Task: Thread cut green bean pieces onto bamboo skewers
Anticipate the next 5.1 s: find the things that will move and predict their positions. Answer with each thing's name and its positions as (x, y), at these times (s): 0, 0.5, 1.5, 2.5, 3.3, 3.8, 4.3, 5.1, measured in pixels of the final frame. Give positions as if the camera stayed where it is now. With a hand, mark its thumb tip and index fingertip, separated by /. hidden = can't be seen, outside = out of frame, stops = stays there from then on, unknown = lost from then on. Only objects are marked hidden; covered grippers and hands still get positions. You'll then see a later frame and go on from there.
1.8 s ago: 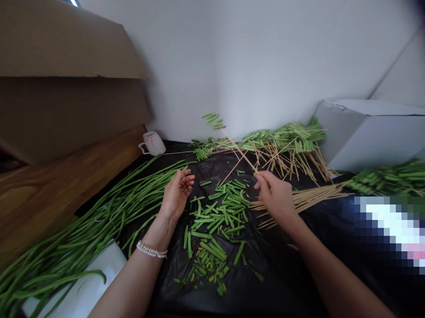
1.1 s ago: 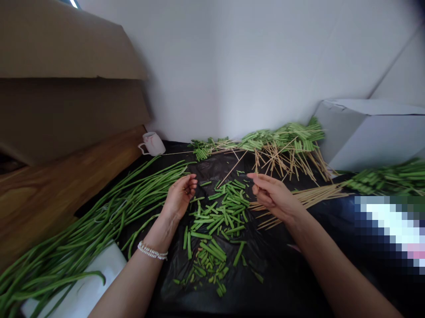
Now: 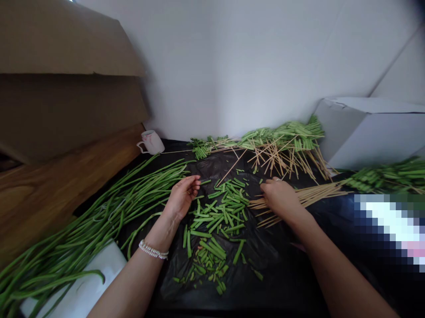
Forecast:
bamboo skewer: (292, 201) (284, 207) (277, 207) (227, 192) stops
cut green bean piece: hidden hidden hidden (199, 187) (205, 182) (212, 185) (212, 185) (208, 180)
left hand: (196, 178)/(198, 178) (205, 181)/(209, 184) (215, 192)/(215, 185) (200, 180)/(201, 179) (208, 188)/(209, 182) (213, 190)/(214, 185) (214, 192)/(213, 187) (207, 185)/(206, 183)
right hand: (267, 192)/(264, 195) (255, 186)/(252, 186) (245, 195)/(234, 187) (241, 198)/(229, 187) (239, 199)/(229, 190) stops

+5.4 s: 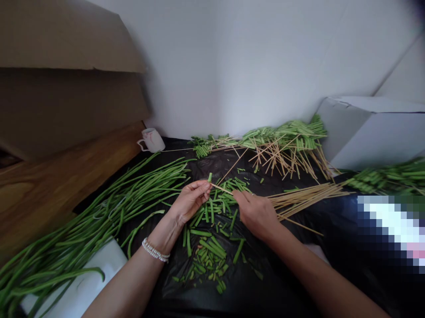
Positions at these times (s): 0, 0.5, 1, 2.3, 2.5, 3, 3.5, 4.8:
bamboo skewer: (228, 192) (230, 188) (238, 182) (230, 187) (231, 187) (230, 188) (230, 190) (228, 195)
cut green bean piece: (210, 179) (223, 183) (231, 177) (224, 184) (225, 184) (224, 185) (223, 186) (223, 190)
cut green bean piece: hidden hidden hidden (210, 181) (206, 179) (206, 179) (208, 178) (220, 190)
left hand: (211, 185)/(209, 184) (220, 191)/(219, 189) (230, 208)/(232, 199) (210, 184)/(210, 180) (207, 183)/(207, 177) (207, 183)/(207, 177) (208, 183)/(207, 178) (217, 192)/(216, 192)
right hand: (242, 200)/(233, 195) (242, 196)/(233, 189) (248, 190)/(242, 182) (242, 196)/(235, 190) (243, 194)/(235, 188) (243, 196)/(235, 190) (242, 198)/(234, 191) (238, 200)/(232, 202)

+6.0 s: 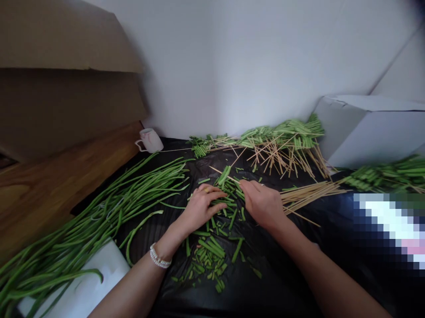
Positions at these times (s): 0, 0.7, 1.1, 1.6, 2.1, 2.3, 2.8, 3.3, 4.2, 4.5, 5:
bamboo skewer: (233, 179) (232, 180) (228, 183) (227, 187) (227, 188) (227, 188) (227, 189) (226, 191) stops
cut green bean piece: (226, 175) (225, 176) (222, 179) (220, 183) (220, 183) (220, 184) (220, 185) (219, 187) stops
cut green bean piece: (223, 175) (222, 175) (218, 179) (217, 183) (217, 183) (216, 184) (216, 185) stops
cut green bean piece: hidden (212, 191) (200, 177) (200, 177) (201, 177) (202, 177) (204, 177) (204, 177) (208, 180) (208, 180) (213, 185)
left hand: (227, 206)/(229, 197) (218, 195)/(219, 193) (202, 179)/(203, 174) (201, 180)/(202, 175) (202, 180)/(202, 175) (202, 180)/(202, 176) (203, 180)/(202, 177) (203, 182)/(203, 180) (206, 184)/(207, 183) (208, 185)/(207, 184) (213, 188)/(212, 189)
right hand: (245, 189)/(240, 185) (244, 189)/(239, 186) (240, 193)/(234, 187) (241, 196)/(231, 189) (241, 197)/(231, 188) (241, 197)/(231, 189) (240, 198)/(231, 190) (241, 199)/(232, 195) (238, 199)/(233, 200) (239, 199)/(232, 198) (235, 199)/(229, 202)

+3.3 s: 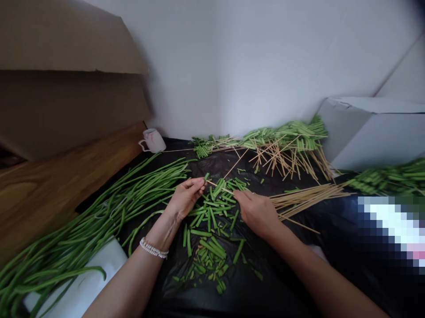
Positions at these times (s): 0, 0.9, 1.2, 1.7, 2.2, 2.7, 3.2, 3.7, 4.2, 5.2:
cut green bean piece: (221, 187) (222, 189) (222, 189) (221, 190) (221, 187) (227, 181) (227, 180) (221, 186) stops
cut green bean piece: (218, 186) (218, 188) (219, 188) (217, 189) (217, 186) (223, 179) (224, 179) (218, 185) stops
cut green bean piece: (207, 178) (210, 180) (211, 180) (215, 186) (214, 185) (220, 179) (220, 179) (215, 183) stops
cut green bean piece: hidden hidden hidden hidden hidden hidden (210, 190) (204, 176) stops
left hand: (205, 183)/(205, 181) (209, 185)/(209, 184) (210, 185)/(210, 185) (215, 189)/(214, 189) (217, 192)/(213, 190) (213, 203)/(212, 201) (212, 194)/(213, 193) (204, 181)/(204, 177) stops

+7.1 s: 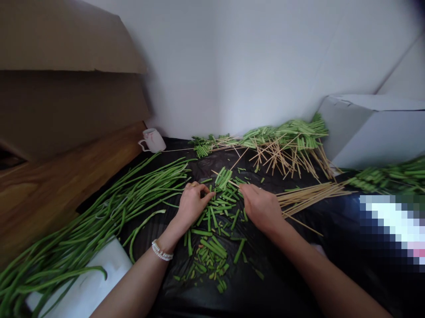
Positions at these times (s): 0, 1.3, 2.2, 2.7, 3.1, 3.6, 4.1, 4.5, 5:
bamboo skewer: (234, 184) (231, 187) (230, 191) (230, 191) (229, 192) (229, 194) (238, 181) stops
cut green bean piece: (228, 178) (225, 183) (223, 186) (224, 186) (223, 187) (223, 189) (231, 175) stops
cut green bean piece: (225, 177) (222, 181) (220, 185) (220, 185) (220, 186) (220, 187) (228, 174) stops
cut green bean piece: (222, 176) (219, 180) (217, 183) (218, 184) (217, 185) (217, 186) (225, 172) stops
cut green bean piece: (220, 175) (217, 179) (214, 182) (215, 182) (215, 184) (215, 185) (223, 171) stops
cut green bean piece: (211, 190) (205, 177) (207, 176) (207, 176) (209, 178) (211, 182) (220, 170) stops
left hand: (215, 193)/(211, 196) (207, 181)/(206, 176) (206, 181)/(205, 178) (207, 181)/(206, 178) (209, 184)/(208, 181) (211, 186)/(210, 186) (218, 199)/(218, 196) (207, 218)/(222, 217) (227, 211)/(224, 206)
right hand: (245, 192)/(240, 191) (241, 196)/(236, 194) (241, 198)/(235, 196) (240, 199)/(234, 196) (240, 199)/(233, 198) (239, 200)/(233, 200) (248, 190)/(242, 186) stops

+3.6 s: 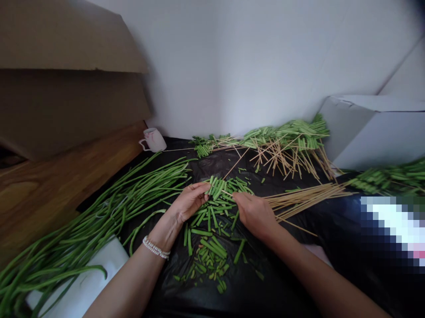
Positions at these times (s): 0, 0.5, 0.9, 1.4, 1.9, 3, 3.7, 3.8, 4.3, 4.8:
bamboo skewer: (228, 194) (238, 182) (236, 183) (236, 183) (236, 183) (230, 190) (229, 191) (229, 191) (229, 191) (224, 181)
cut green bean piece: (223, 189) (231, 175) (229, 177) (229, 177) (229, 177) (224, 185) (223, 186) (223, 186) (223, 187) (202, 175)
cut green bean piece: (220, 187) (228, 174) (226, 176) (226, 175) (226, 175) (220, 184) (220, 186) (220, 186) (219, 186) (199, 174)
cut green bean piece: (217, 186) (225, 172) (223, 175) (223, 175) (224, 174) (217, 183) (217, 184) (217, 184) (217, 185) (195, 171)
cut green bean piece: (214, 185) (223, 171) (221, 173) (221, 173) (221, 173) (214, 182) (214, 183) (215, 183) (214, 184) (193, 170)
cut green bean piece: (211, 182) (220, 170) (218, 172) (218, 172) (218, 171) (211, 181) (212, 181) (212, 181) (211, 182) (190, 169)
cut green bean piece: hidden hidden hidden hidden (211, 180) (204, 177) (208, 178) (208, 178) (209, 179) (187, 168)
left hand: (211, 186)/(210, 186) (218, 199)/(217, 196) (207, 218)/(222, 217) (227, 212)/(223, 206) (211, 185)/(210, 183) (204, 179)/(205, 176) (207, 181)/(206, 181) (208, 181)/(207, 182) (210, 182)/(209, 184) (198, 176)/(193, 177)
right hand: (239, 201)/(233, 200) (248, 190)/(242, 186) (246, 191)/(242, 188) (245, 191)/(240, 188) (246, 190)/(241, 186) (241, 197)/(234, 195) (240, 198)/(234, 197) (240, 198)/(234, 197) (240, 199)/(234, 197) (250, 192)/(241, 188)

